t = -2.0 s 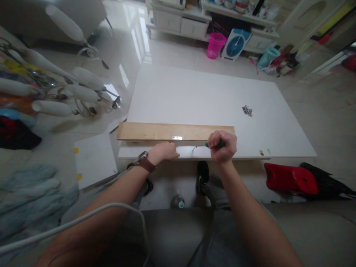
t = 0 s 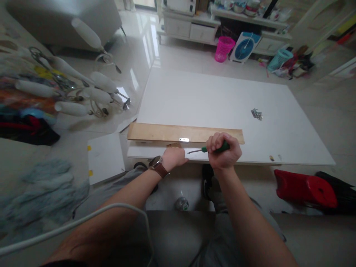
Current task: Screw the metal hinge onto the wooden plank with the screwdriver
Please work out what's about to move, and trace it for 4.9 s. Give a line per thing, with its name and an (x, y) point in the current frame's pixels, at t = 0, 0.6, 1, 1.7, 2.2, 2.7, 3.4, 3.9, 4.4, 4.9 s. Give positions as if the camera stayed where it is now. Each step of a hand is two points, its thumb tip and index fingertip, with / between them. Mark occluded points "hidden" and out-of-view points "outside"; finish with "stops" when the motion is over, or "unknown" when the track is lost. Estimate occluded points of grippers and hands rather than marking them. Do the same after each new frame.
green-handled screwdriver: (209, 149) (210, 150) (211, 150) (211, 149) (210, 149) (208, 143) (205, 138) (211, 134) (208, 129) (204, 130)
small metal screw: (187, 154) (185, 155) hidden hidden hidden hidden hidden (188, 145) (184, 140) (180, 140)
left hand: (188, 159)/(181, 156) (188, 158)/(180, 156) (189, 159)/(180, 156) (188, 157)/(180, 156) (187, 157)/(180, 156) (188, 158)/(180, 157) (185, 158)/(178, 155) (176, 142)/(175, 140) (175, 140)/(179, 140) (175, 139)/(179, 139)
right hand: (223, 133)/(220, 149) (229, 131)/(224, 148) (232, 129)/(226, 147) (231, 131)/(228, 148) (230, 131)/(226, 147) (221, 135)/(218, 135) (204, 131)/(213, 119) (208, 128)/(222, 118) (208, 126)/(223, 117) (205, 127)/(219, 118)

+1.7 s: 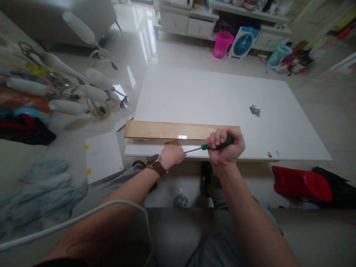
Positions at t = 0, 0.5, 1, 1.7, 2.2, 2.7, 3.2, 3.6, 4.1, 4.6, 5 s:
green-handled screwdriver: (209, 146) (208, 146) (205, 139) (203, 135) (208, 131) (205, 126) (201, 127) stops
small metal screw: hidden hidden hidden hidden (186, 143) (181, 137) (177, 137) stops
left hand: (186, 154)/(178, 154) (186, 155)/(179, 154) (187, 155)/(179, 154) (183, 155)/(177, 152) (174, 140)/(173, 138) (173, 138)/(177, 137) (173, 136)/(177, 137) (172, 137)/(177, 137) (172, 137)/(177, 138) (174, 138)/(177, 138) (175, 138)/(176, 138)
right hand: (229, 127)/(225, 144) (228, 127)/(223, 143) (219, 132)/(216, 131) (202, 128)/(211, 115) (206, 125)/(220, 114) (206, 123)/(220, 113) (202, 124)/(216, 114) stops

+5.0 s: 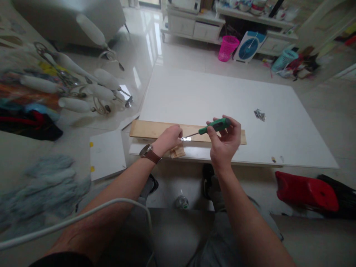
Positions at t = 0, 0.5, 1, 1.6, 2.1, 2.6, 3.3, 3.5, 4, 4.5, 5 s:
green-handled screwdriver: (207, 129) (206, 129) (204, 129) (201, 126) (194, 121) (190, 119) stops
left hand: (179, 139)/(180, 139) (179, 139)/(181, 140) (178, 138)/(181, 139) (179, 138)/(181, 139) (180, 140)/(182, 139) (181, 138)/(185, 136) (190, 129)/(189, 127) (189, 130)/(190, 126) (188, 130)/(190, 123) (190, 127)/(189, 120) (191, 127)/(188, 120)
right hand: (207, 127)/(223, 118) (207, 127)/(222, 118) (204, 128)/(218, 118) (198, 127)/(209, 109) (190, 126)/(200, 108) (188, 126)/(193, 105) (192, 124)/(197, 104) (192, 125)/(195, 104) (191, 125)/(196, 104) (189, 125)/(196, 106) (188, 125)/(197, 106)

